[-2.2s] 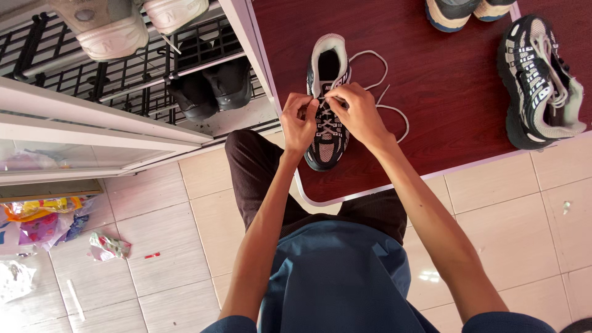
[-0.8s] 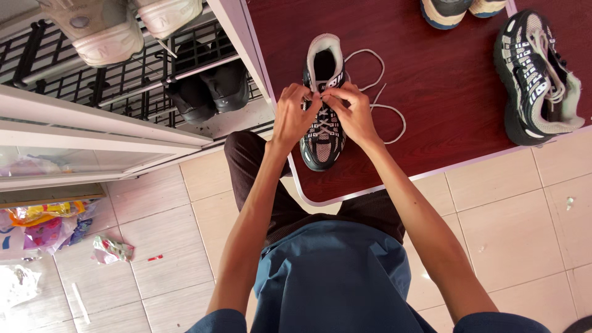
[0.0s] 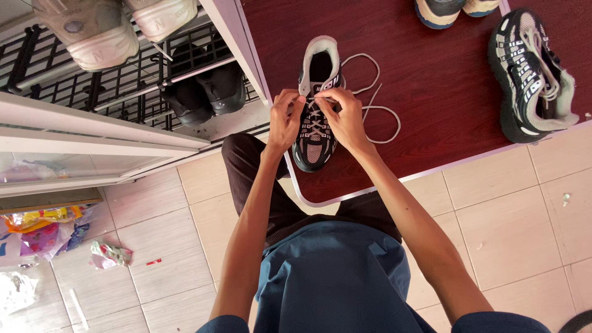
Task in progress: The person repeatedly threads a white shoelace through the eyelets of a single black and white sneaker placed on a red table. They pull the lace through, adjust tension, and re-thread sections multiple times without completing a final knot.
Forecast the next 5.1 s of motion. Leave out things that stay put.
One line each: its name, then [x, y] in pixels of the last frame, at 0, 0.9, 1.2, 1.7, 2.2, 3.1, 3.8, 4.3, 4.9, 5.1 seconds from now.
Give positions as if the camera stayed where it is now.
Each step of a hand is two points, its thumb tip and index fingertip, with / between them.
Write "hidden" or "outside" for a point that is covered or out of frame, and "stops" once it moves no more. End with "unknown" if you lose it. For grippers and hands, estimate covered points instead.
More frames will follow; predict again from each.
black and white sneaker: [317, 105] [319, 105] [318, 105] [317, 106] [317, 106] [316, 107] [331, 97] [328, 94] stops
white shoelace: [364, 93] [361, 92] [361, 93] [369, 93] [367, 93] [323, 95] [344, 83] [341, 81] [344, 80] [338, 79]
left hand: [302, 98]/[305, 101] [309, 112]/[306, 98] [309, 112]/[306, 99] [308, 111]/[304, 98] [306, 111]/[303, 98] [274, 111]/[279, 109] [285, 98]/[291, 99] [267, 124]/[260, 112] [314, 92]/[314, 92] [306, 110]/[304, 111]
right hand: [316, 100]/[317, 96] [319, 100]/[315, 95] [317, 102]/[314, 94] [319, 100]/[319, 92] [316, 101]/[314, 96] [333, 96]/[334, 87] [323, 106]/[353, 82] [323, 102]/[348, 82] [348, 89]/[351, 85] [331, 100]/[345, 87]

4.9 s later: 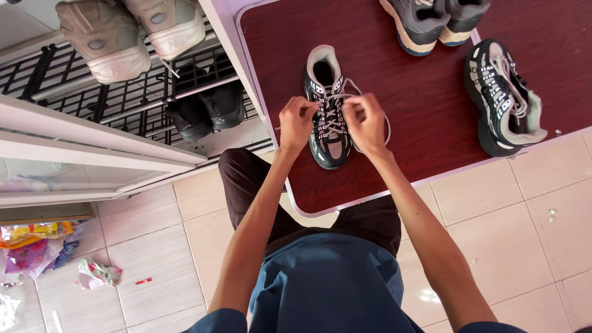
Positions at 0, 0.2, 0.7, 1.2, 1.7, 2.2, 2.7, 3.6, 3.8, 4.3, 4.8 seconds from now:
white shoelace: [340, 95] [335, 94] [336, 89] [339, 93] [328, 99] [330, 98] [330, 104] stops
left hand: [313, 105]/[313, 105] [305, 122]/[304, 123] [322, 102]/[321, 100] [312, 114]/[310, 109] [300, 126]/[303, 123] [319, 108]/[317, 103] [319, 107]/[316, 98] [319, 103]/[319, 100] [316, 101]/[317, 99] [314, 94]/[316, 94] [319, 101]/[320, 99]
right hand: [344, 103]/[347, 99] [329, 112]/[342, 101] [327, 114]/[344, 84] [332, 115]/[357, 87] [330, 117]/[355, 86] [329, 116]/[347, 87] [336, 107]/[342, 89] [338, 112]/[339, 107] [341, 112]/[340, 108] [339, 113]/[341, 111] [337, 100]/[338, 97]

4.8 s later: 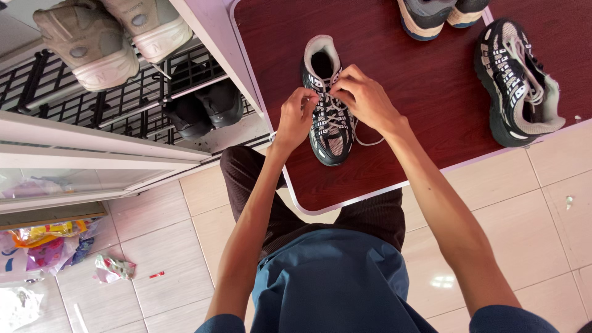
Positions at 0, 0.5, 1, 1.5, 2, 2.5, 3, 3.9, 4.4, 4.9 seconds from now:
white shoelace: [330, 103] [332, 99] [335, 102] [341, 105] [339, 101] [339, 93] [339, 101] [333, 99] [349, 90] [346, 89]
right hand: [334, 96]/[334, 93] [340, 86]/[340, 80] [350, 78]/[351, 71] [353, 71]/[354, 66] [353, 78]/[354, 66] [375, 68]/[375, 69] [349, 86]/[349, 84] [343, 98]/[345, 92] [390, 85]/[396, 84] [384, 86]/[385, 76]

